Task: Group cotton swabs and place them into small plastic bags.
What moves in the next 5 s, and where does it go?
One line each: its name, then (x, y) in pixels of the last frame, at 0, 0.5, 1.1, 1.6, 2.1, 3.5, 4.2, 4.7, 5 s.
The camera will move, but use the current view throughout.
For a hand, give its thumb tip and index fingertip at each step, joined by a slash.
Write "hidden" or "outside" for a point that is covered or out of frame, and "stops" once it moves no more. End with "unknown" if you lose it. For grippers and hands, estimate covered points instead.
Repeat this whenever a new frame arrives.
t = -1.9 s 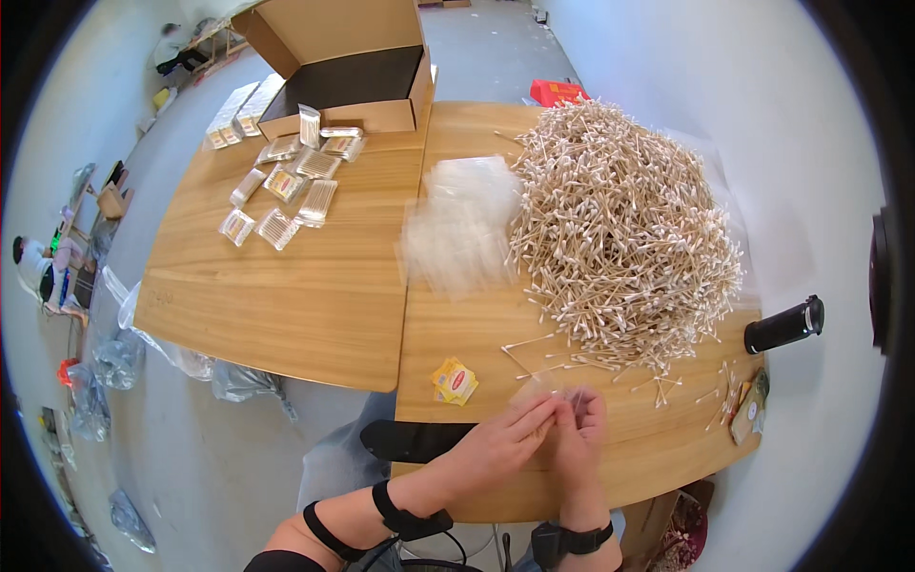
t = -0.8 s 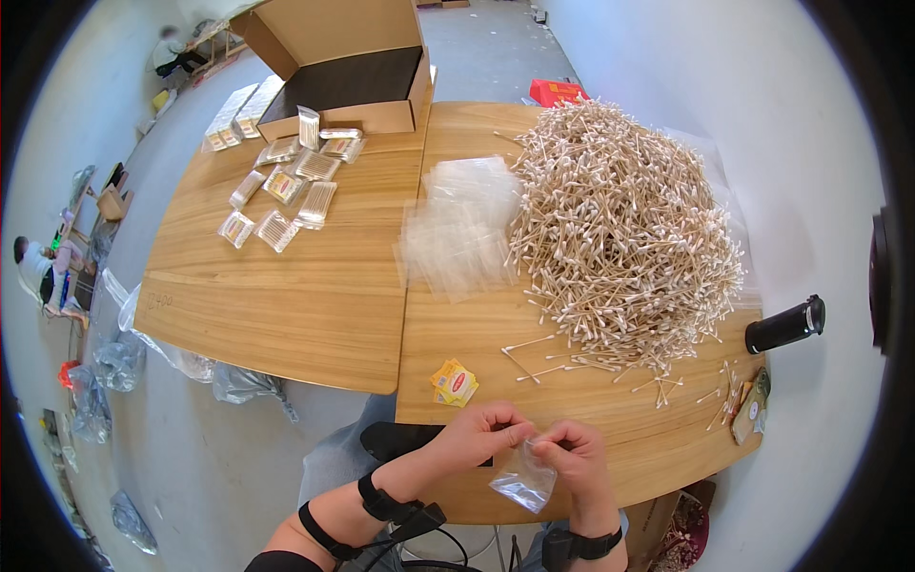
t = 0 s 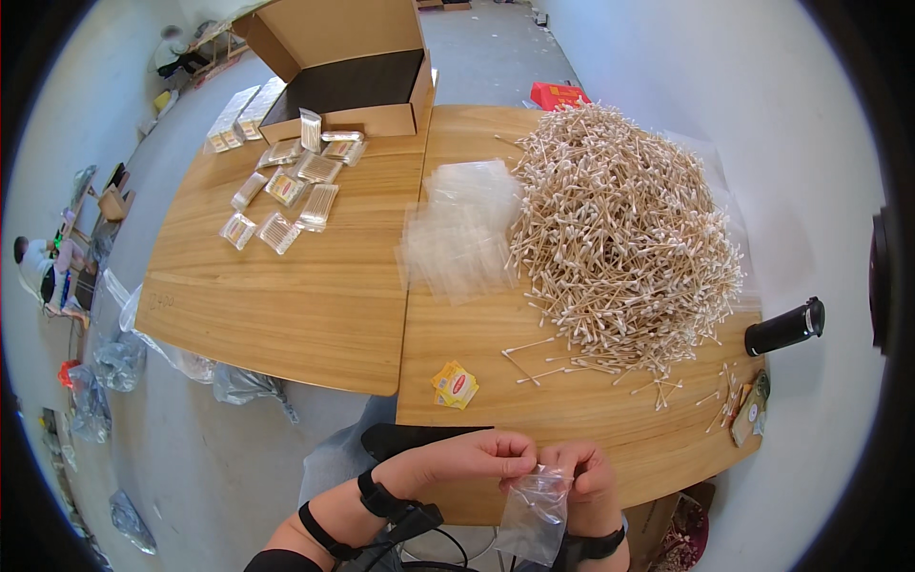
small clear plastic bag: (535, 515) (534, 497) (509, 478) (472, 426) (412, 435) (389, 406) (390, 406) (385, 412) (359, 407)
left hand: (531, 462)/(522, 475) (527, 477)/(534, 468) (506, 496)/(502, 465) (477, 455)/(465, 413) (416, 432)/(414, 386) (424, 426)/(427, 406) (426, 431)/(430, 402) (421, 434)/(425, 411) (395, 432)/(404, 407)
right hand: (573, 487)/(553, 485) (568, 496)/(556, 488) (501, 491)/(483, 485) (550, 431)/(551, 415) (535, 426)/(542, 414) unknown

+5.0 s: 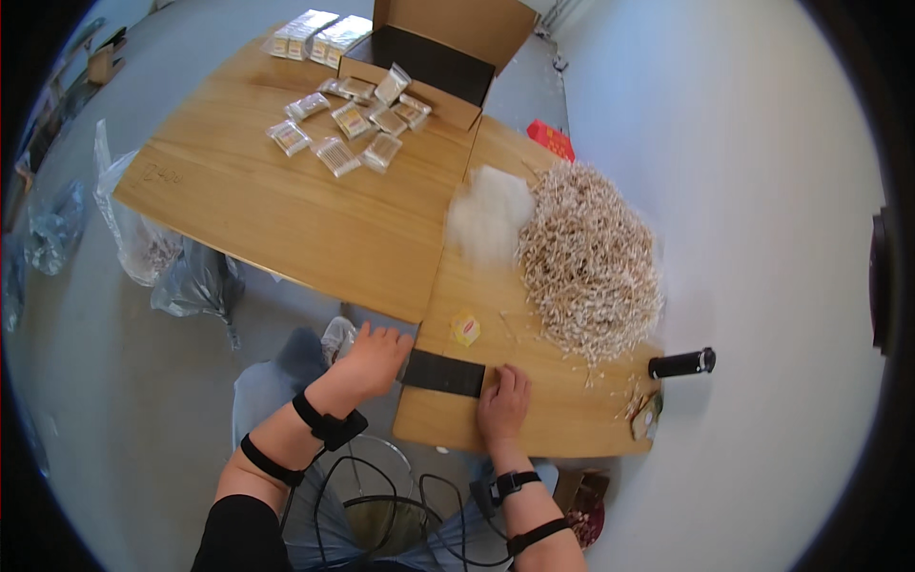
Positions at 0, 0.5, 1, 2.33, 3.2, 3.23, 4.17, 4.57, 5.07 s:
small clear plastic bag: (350, 340) (351, 341) (368, 355) (400, 357) (411, 365) stops
left hand: (384, 368)/(399, 347) (375, 376)/(391, 352) (377, 392)/(390, 350) (433, 392)/(447, 363) (356, 397)/(355, 399) (358, 400)/(357, 402) (359, 427)/(359, 424) (364, 473)/(355, 466) (526, 357)/(522, 361)
right hand: (497, 386)/(501, 371) (491, 389)/(497, 372) (488, 388)/(495, 372) (501, 391)/(502, 373) (514, 413)/(508, 394) (517, 415)/(510, 396) (484, 397)/(489, 378) (494, 388)/(504, 378) (554, 369)/(564, 343)

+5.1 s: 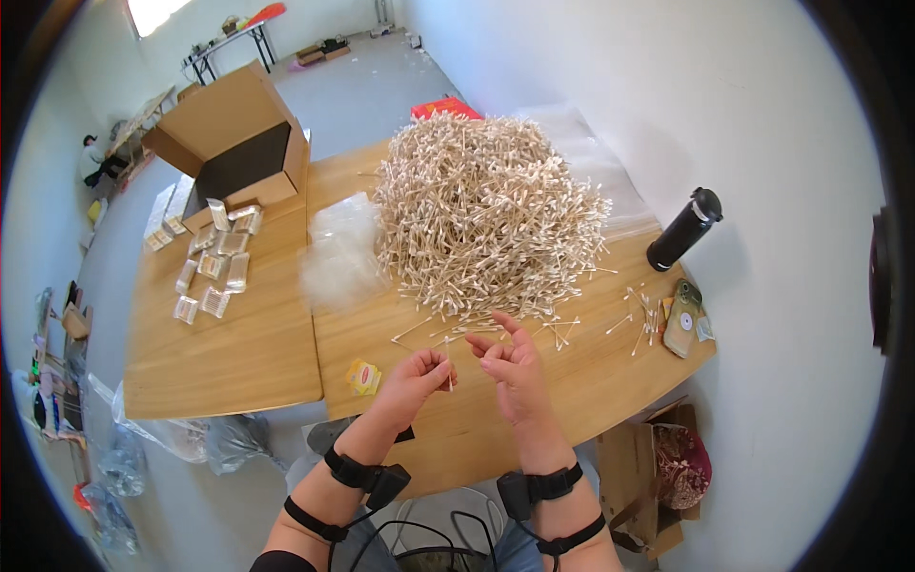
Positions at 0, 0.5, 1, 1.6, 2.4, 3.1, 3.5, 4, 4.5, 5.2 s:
wooden cotton swab: (449, 372) (442, 370) (442, 373) (444, 373) (445, 385) (441, 349) (440, 349) (440, 349) (440, 357) (449, 373)
left hand: (450, 364)/(451, 368) (444, 373)/(447, 377) (445, 378)/(446, 379) (445, 378)/(448, 379) (447, 379)/(449, 383) (424, 368)/(421, 355) (421, 359)/(413, 355) (422, 368)/(422, 348) (422, 359)/(418, 343) (442, 377)/(442, 369)
right hand: (481, 361)/(493, 319) (447, 371)/(471, 312) (453, 371)/(473, 327) (449, 373)/(469, 321) (445, 373)/(448, 357) (461, 353)/(467, 350) (454, 360)/(453, 353) (455, 362)/(454, 356) (451, 369)/(449, 362) (495, 349)/(492, 324)

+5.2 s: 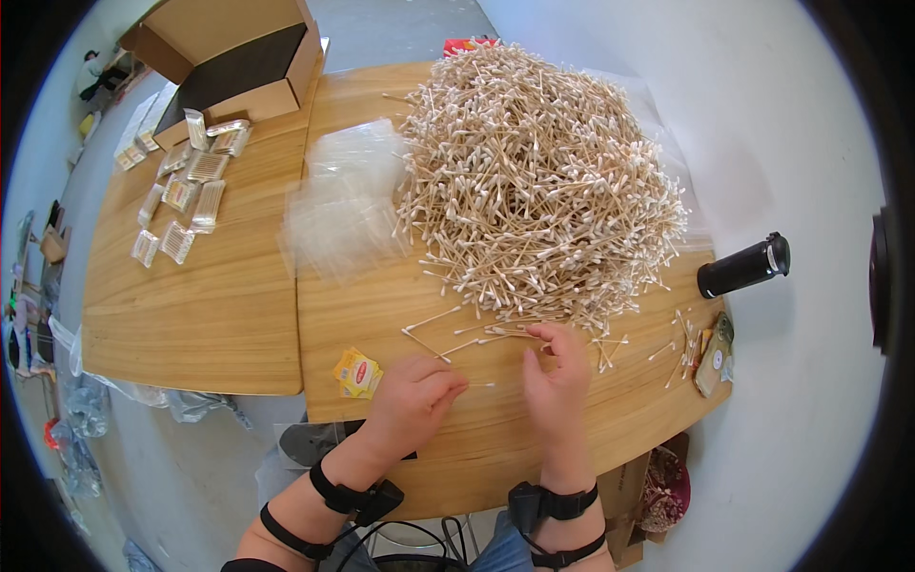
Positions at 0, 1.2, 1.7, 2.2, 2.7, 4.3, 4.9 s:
wooden cotton swab: (469, 385) (467, 426) stops
wooden cotton swab: hidden (504, 368) (481, 372) (470, 388) (490, 395) (458, 412) (458, 412)
wooden cotton swab: (460, 347) (468, 361) (464, 350) (447, 364) (458, 380) (460, 407) (460, 407)
wooden cotton swab: (430, 319) (430, 319) (430, 319) (430, 319) (430, 319) (434, 336) (441, 343)
left hand: (457, 385)/(458, 376) (453, 374)/(449, 370) (451, 375)/(449, 367) (447, 372)/(447, 364) (460, 390)/(464, 373) (416, 342)/(412, 339) (421, 347)/(417, 345)
right hand: (527, 358)/(531, 328) (534, 352)/(538, 343) (505, 374)/(507, 370) (490, 382)/(493, 371) (505, 397)/(507, 382) (520, 358)/(524, 349) (514, 376)/(516, 362)

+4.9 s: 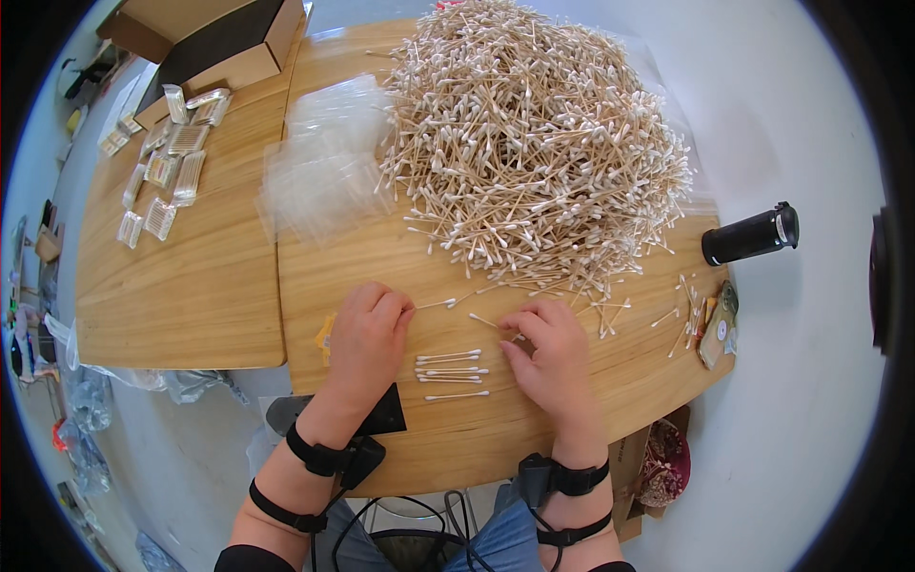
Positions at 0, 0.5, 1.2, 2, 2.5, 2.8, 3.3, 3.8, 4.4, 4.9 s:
wooden cotton swab: (429, 306) (450, 335) hidden hidden hidden hidden hidden hidden hidden hidden
left hand: (408, 311)/(404, 309) (423, 333)/(421, 329) (444, 349)/(441, 337) (441, 345)/(434, 338) (447, 320)/(442, 307) (451, 316)/(443, 307) (431, 348)/(425, 341) (457, 358)/(458, 347) (448, 349)/(446, 340) (439, 343)/(435, 335)
right hand: (508, 341)/(510, 326) (536, 318)/(541, 314) (558, 320)/(557, 309) (529, 333)/(533, 328) (494, 349)/(495, 345) (492, 345)/(491, 342) (495, 332)/(500, 319) (528, 328)/(528, 319) (487, 337)/(484, 327) (498, 340)/(500, 336)

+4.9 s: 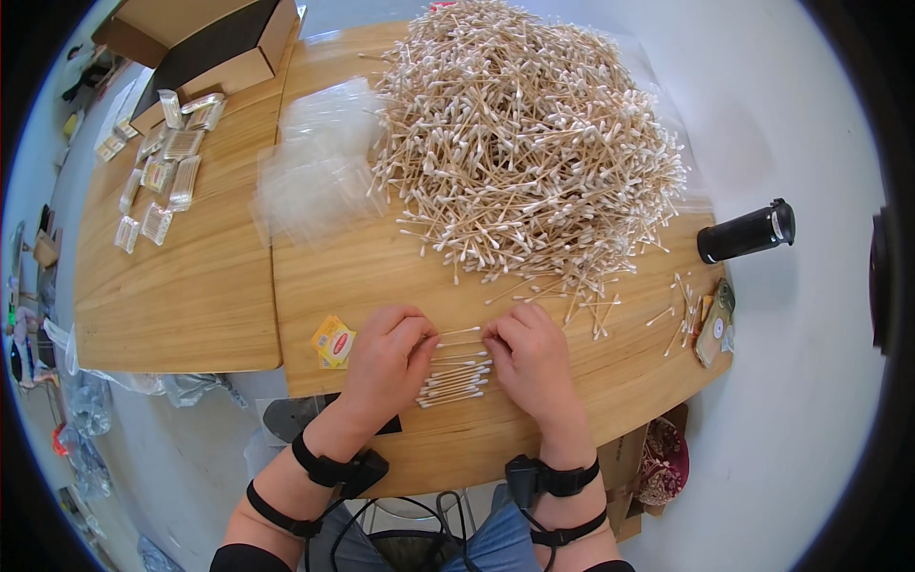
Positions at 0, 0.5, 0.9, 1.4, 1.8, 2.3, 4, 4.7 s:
left hand: (434, 344)/(430, 336) (429, 354)/(434, 337) (425, 361)/(435, 321) (442, 401)/(449, 324) (430, 359)/(433, 300) (413, 352)/(427, 296) (428, 347)/(452, 304) (426, 344)/(452, 302)
right hand: (493, 340)/(495, 337) (488, 347)/(491, 324) (493, 364)/(472, 323) (534, 344)/(497, 317) (512, 356)/(485, 310) (525, 338)/(494, 302) (488, 352)/(489, 365) (484, 346)/(490, 360)

